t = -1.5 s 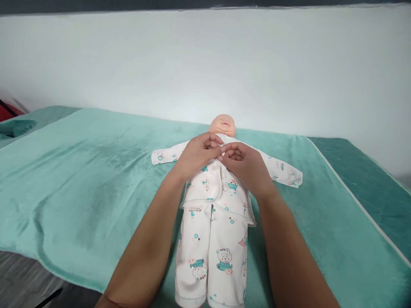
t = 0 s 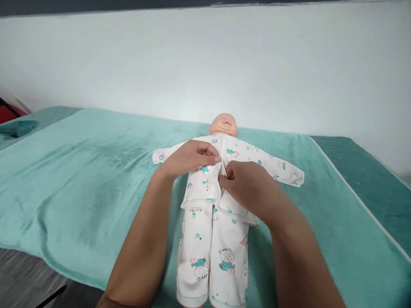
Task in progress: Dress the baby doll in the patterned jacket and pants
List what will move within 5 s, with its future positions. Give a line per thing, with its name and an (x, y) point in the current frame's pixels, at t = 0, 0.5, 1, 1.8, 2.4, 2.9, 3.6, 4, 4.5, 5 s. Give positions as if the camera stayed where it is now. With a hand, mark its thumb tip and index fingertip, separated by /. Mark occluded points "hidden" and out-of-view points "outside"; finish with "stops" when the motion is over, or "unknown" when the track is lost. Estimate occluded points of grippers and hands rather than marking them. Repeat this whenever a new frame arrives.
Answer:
left hand: (221, 160)/(218, 162) (222, 177)/(218, 172) (221, 171)/(219, 168) (222, 169)/(217, 167) (226, 169)/(217, 167) (225, 170)/(217, 165) (222, 175)/(218, 169) (221, 182)/(218, 173) (199, 134)/(200, 135) (198, 140)/(202, 138)
right hand: (227, 176)/(237, 182) (219, 170)/(237, 183) (218, 163)/(232, 182) (221, 169)/(226, 178) (217, 175)/(224, 175) (217, 175)/(225, 171) (221, 170)/(225, 169) (223, 168)/(225, 167) (235, 148)/(234, 142) (232, 146)/(228, 136)

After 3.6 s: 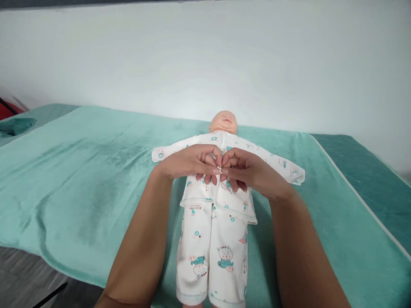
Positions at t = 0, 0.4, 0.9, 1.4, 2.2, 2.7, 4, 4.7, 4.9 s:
white patterned baby jacket: (221, 173) (220, 173) (220, 170) (220, 170) (221, 162) (222, 161) (218, 164) stops
left hand: (222, 173)/(218, 167) (221, 180)/(218, 171) (199, 132)/(199, 133) (198, 138)/(202, 136) (158, 160)/(157, 150) (146, 155)/(151, 148) (182, 203)/(189, 198) (175, 200)/(183, 196) (173, 195)/(181, 192)
right hand: (221, 168)/(225, 166) (223, 166)/(226, 165) (236, 146)/(234, 139) (232, 143)/(228, 133) (280, 172)/(281, 164) (301, 174)/(300, 167) (217, 192)/(208, 183) (224, 206)/(216, 206) (225, 213)/(220, 215)

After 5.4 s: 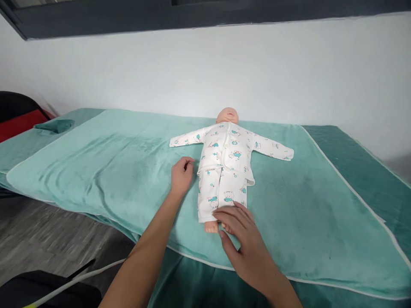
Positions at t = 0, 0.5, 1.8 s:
right hand: (225, 227)/(213, 217) (218, 220)/(214, 224) (263, 188)/(263, 182)

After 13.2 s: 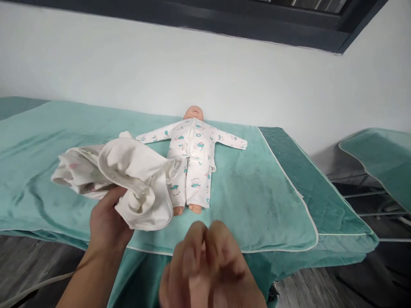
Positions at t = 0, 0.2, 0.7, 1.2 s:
bundle of white clothes: (121, 179) (134, 176) (195, 157) (230, 169)
left hand: (133, 184)/(131, 183) (145, 181)/(143, 180) (201, 158)/(192, 141) (224, 166)/(215, 151)

